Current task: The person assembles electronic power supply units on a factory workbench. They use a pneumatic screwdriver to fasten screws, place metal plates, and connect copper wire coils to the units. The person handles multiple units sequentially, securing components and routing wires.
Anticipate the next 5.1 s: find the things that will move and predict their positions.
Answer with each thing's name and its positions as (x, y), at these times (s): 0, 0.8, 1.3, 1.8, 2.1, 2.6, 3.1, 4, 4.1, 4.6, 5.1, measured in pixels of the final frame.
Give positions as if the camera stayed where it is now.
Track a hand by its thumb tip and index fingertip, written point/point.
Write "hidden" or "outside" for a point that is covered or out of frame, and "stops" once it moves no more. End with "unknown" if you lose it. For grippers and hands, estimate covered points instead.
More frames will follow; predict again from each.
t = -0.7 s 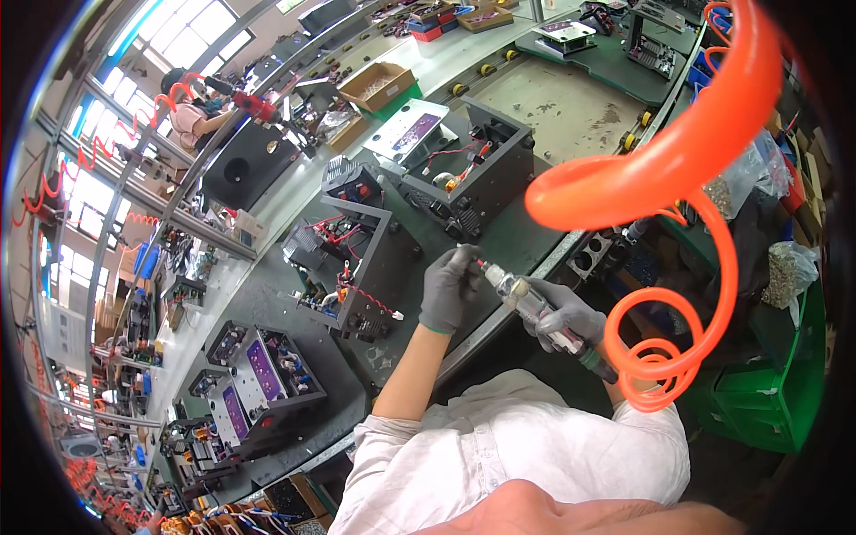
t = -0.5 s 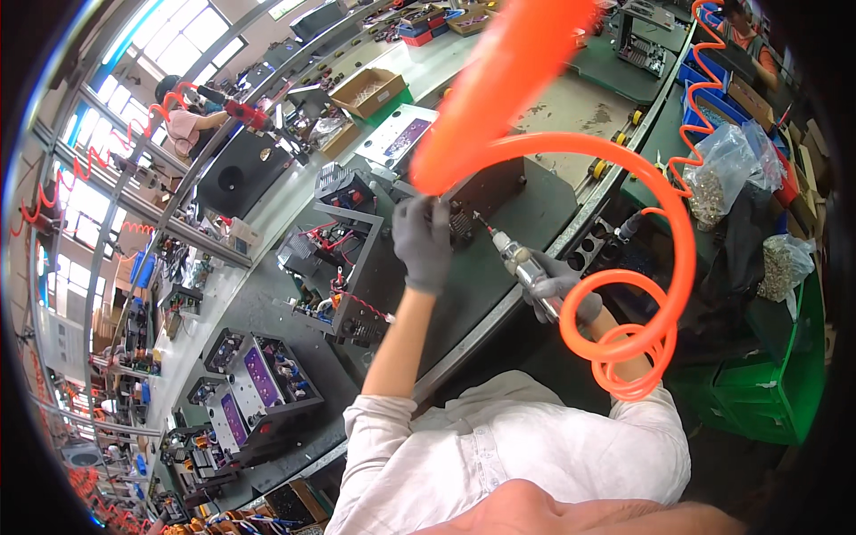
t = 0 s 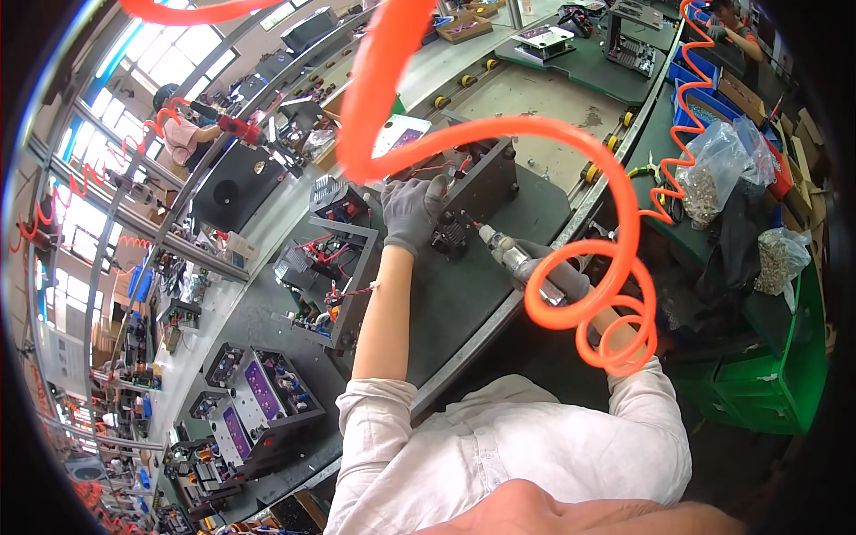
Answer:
pneumatic screwdriver: (530, 270) (547, 278) (614, 334) (592, 284) (581, 290) stops
dark gray power supply chassis with fan: (468, 185) (465, 181) (455, 183) (459, 185) (451, 190) (487, 226) (463, 194) (409, 245) stops
dark gray power supply chassis with fan: (340, 288) (340, 288) (340, 288) (340, 288) (340, 288) (340, 288) (351, 291) (379, 318) (372, 291) (372, 322) (385, 330)
left hand: (439, 187)/(438, 193) (453, 188)/(437, 167) (425, 175)/(416, 178) (422, 175)/(415, 186) (442, 182)/(438, 201) (443, 250)/(436, 240) (317, 301)/(314, 300) (352, 391)/(346, 387) (339, 386)/(323, 384) (343, 368)/(347, 367) (349, 365)/(353, 372)
right hand: (523, 268)/(502, 254) (516, 252)/(495, 244) (629, 328)/(587, 313) (597, 264)/(588, 275) (562, 291)/(554, 285) (556, 184)/(540, 174) (489, 163)/(504, 180) (412, 259)/(394, 259) (392, 273)/(390, 258) (373, 366)/(348, 346) (296, 277)/(289, 258)

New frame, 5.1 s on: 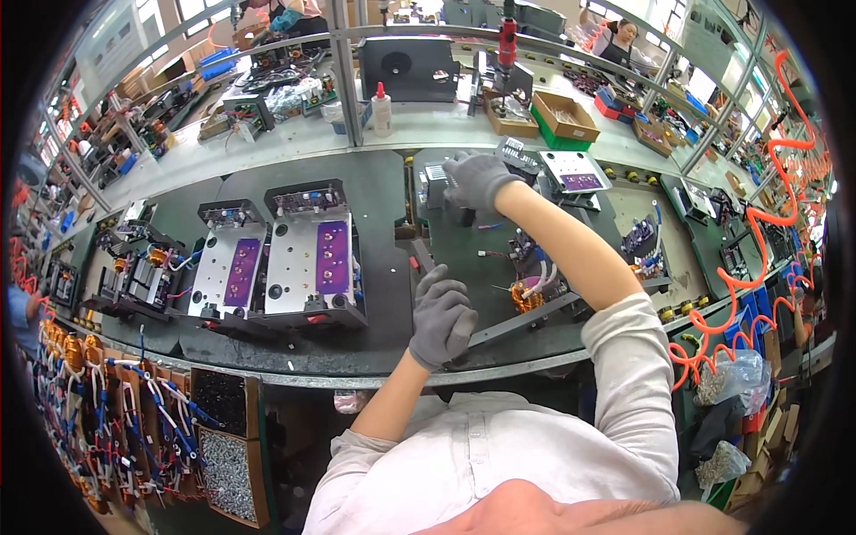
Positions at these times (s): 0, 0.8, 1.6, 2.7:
heatsink module with red wires: (444, 187) (435, 130) (421, 217) (477, 301)
left hand: (476, 310)/(467, 317) (396, 224)/(411, 210) (386, 242)/(403, 208) (496, 314)/(481, 282)
right hand: (452, 193)/(454, 172) (464, 168)/(453, 154) (468, 270)/(460, 192) (542, 319)/(544, 309)

